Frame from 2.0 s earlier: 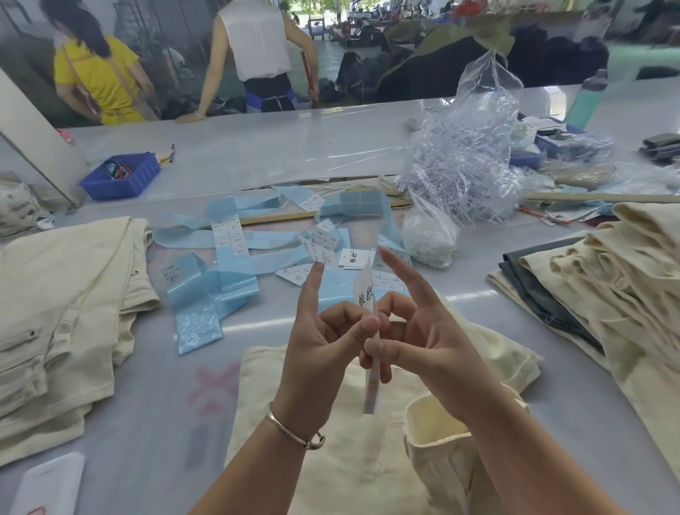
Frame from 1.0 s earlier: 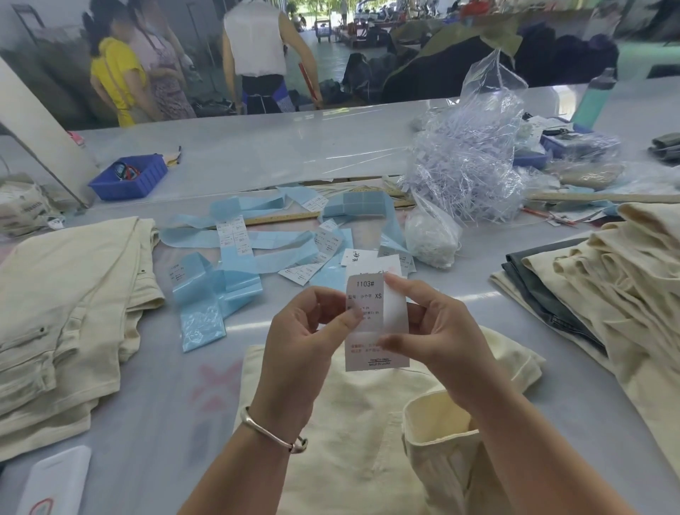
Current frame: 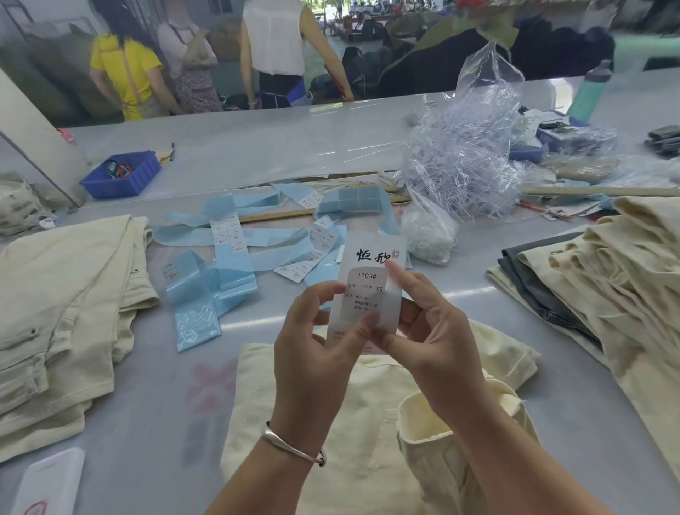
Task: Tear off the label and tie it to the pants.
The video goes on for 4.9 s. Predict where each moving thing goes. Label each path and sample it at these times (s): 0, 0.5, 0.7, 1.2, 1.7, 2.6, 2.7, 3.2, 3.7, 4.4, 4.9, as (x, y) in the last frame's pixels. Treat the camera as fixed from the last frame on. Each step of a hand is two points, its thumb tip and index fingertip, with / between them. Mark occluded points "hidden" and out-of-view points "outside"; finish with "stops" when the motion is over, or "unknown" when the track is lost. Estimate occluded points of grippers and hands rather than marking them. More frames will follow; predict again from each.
white printed hang tag: (368, 296) (378, 306) (389, 318) (375, 347) (360, 325) (434, 269) (434, 268) (445, 264) (379, 276) (354, 344) (334, 338)
small white size sticker: (363, 295) (380, 302) (389, 319) (371, 340) (360, 320) (434, 265) (434, 265) (444, 260) (415, 284) (353, 337) (367, 334)
thin tag fastener string: hidden hidden hidden hidden hidden (455, 249) (454, 248) (436, 263) (400, 290) (400, 297) (400, 304)
left hand: (377, 310)/(348, 287) (369, 320)/(311, 256) (379, 338)/(329, 269) (385, 333)/(388, 330) (353, 299)/(356, 315) (432, 251)/(438, 261) (431, 250)/(435, 261) (436, 248)/(443, 262) (378, 263)/(394, 267) (355, 323)/(364, 324) (337, 336)/(350, 329)
right hand: (368, 334)/(383, 264) (370, 328)/(392, 250) (376, 301)/(412, 231) (364, 309)/(388, 270) (415, 276)/(410, 268) (459, 251)/(456, 248) (462, 247)/(459, 245) (442, 263)/(440, 253) (408, 289)/(401, 291) (385, 295)/(380, 293) (411, 276)/(407, 286)

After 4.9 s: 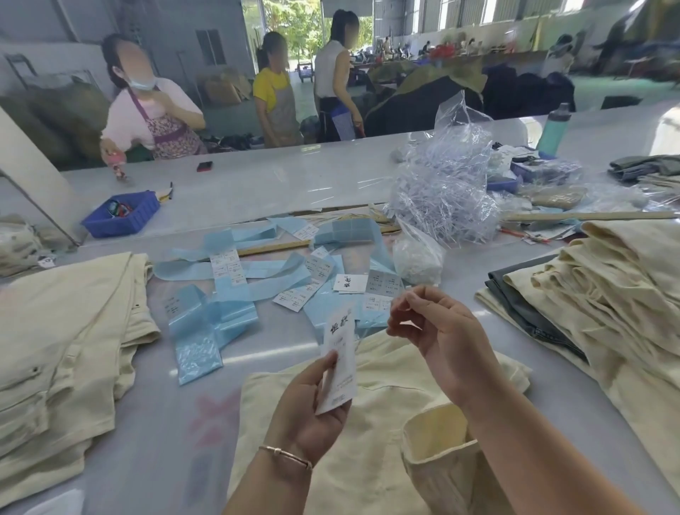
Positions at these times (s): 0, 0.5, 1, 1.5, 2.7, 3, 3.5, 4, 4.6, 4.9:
white printed hang tag: (338, 359) (360, 356) (392, 354) (388, 362) (364, 395) (397, 412) (400, 431) (573, 423) (554, 415) (546, 415)
small white size sticker: (368, 354) (380, 352) (392, 349) (386, 359) hidden hidden hidden (576, 412) hidden hidden
thin tag fastener string: (397, 323) (405, 377) hidden hidden (379, 332) (377, 350) (436, 363) (581, 354) (492, 389) (487, 386)
cream pants: (382, 441) (382, 441) (382, 441) (382, 441) (382, 441) (382, 441) (382, 441) (367, 440) (366, 442) (373, 440)
left hand: (341, 357)/(352, 350) (362, 350)/(380, 353) (386, 340)/(401, 344) (376, 340)/(379, 351) (383, 339)/(378, 328) (362, 330)/(367, 322) (376, 374)/(385, 374) (471, 401)/(462, 409) (495, 384)/(494, 390) (486, 379)/(483, 386)
right hand: (406, 297)/(403, 305) (384, 342)/(382, 357) (391, 346)/(380, 348) (415, 313)/(416, 308) (374, 340)/(377, 349) (405, 340)/(396, 294) (438, 353)/(433, 357) (576, 310)/(574, 310) (496, 394)/(494, 399) (490, 395)/(489, 397)

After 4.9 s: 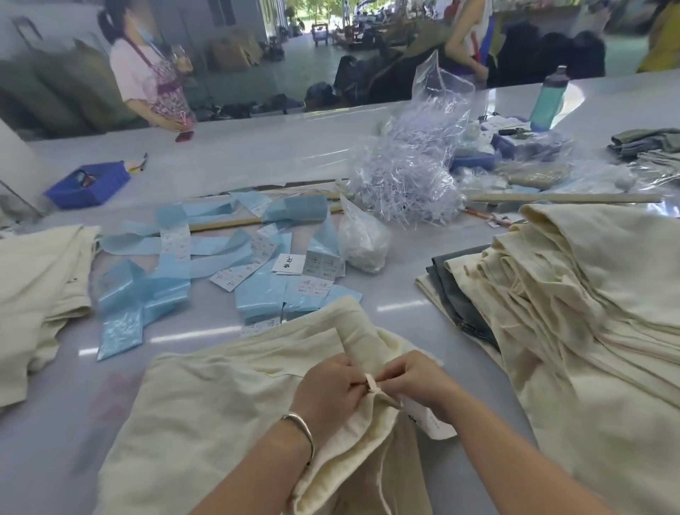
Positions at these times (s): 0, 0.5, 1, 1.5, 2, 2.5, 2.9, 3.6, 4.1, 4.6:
white printed hang tag: (428, 416) (425, 415) (454, 406) (441, 394) (432, 400) (442, 403) (456, 401) (431, 397) stops
thin tag fastener string: (375, 382) (382, 384) (389, 379) (417, 361) (404, 359) (394, 372) (391, 372) (416, 361) (414, 363) (411, 369)
left hand: (373, 375)/(373, 382) (378, 380)/(370, 387) (374, 374)/(371, 376) (402, 370)/(399, 362) (370, 348)/(371, 338) (379, 355)/(382, 354) (390, 362)/(391, 357) (412, 358)/(409, 370) (411, 362)/(405, 373) (409, 366)/(404, 377)
right hand: (377, 391)/(375, 393) (386, 395)/(383, 398) (404, 423)/(396, 392) (430, 367)/(436, 358) (426, 371)/(418, 366) (412, 380)/(409, 384) (410, 398)/(405, 390) (414, 364)/(422, 353) (413, 367)/(427, 357) (414, 366)/(416, 358)

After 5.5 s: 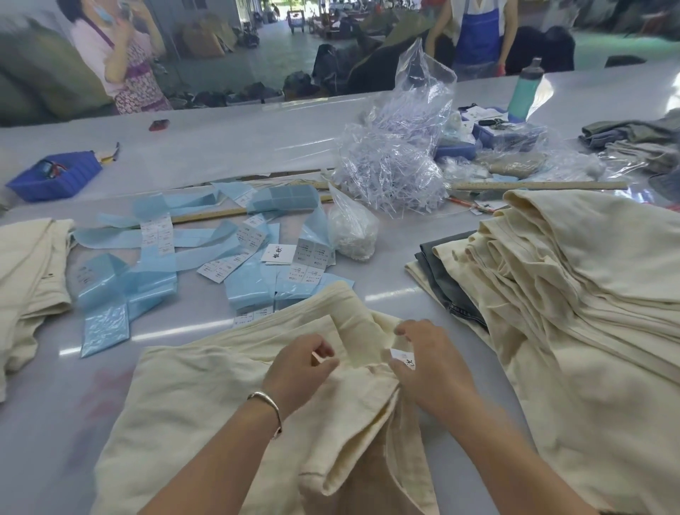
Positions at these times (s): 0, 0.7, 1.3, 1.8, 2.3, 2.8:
white printed hang tag: (404, 360) (404, 363) (404, 366) (659, 436) hidden outside
cream pants: (276, 409) (241, 419) (239, 425) (269, 351) outside outside
left hand: (336, 359)/(333, 358) (182, 414)/(129, 390) (149, 448)/(142, 418) (121, 269)/(118, 219) outside (671, 274)/(664, 261)
right hand: (387, 350)/(390, 325) (366, 341)/(354, 330) (329, 372)/(356, 370) (474, 404)/(447, 362) unknown

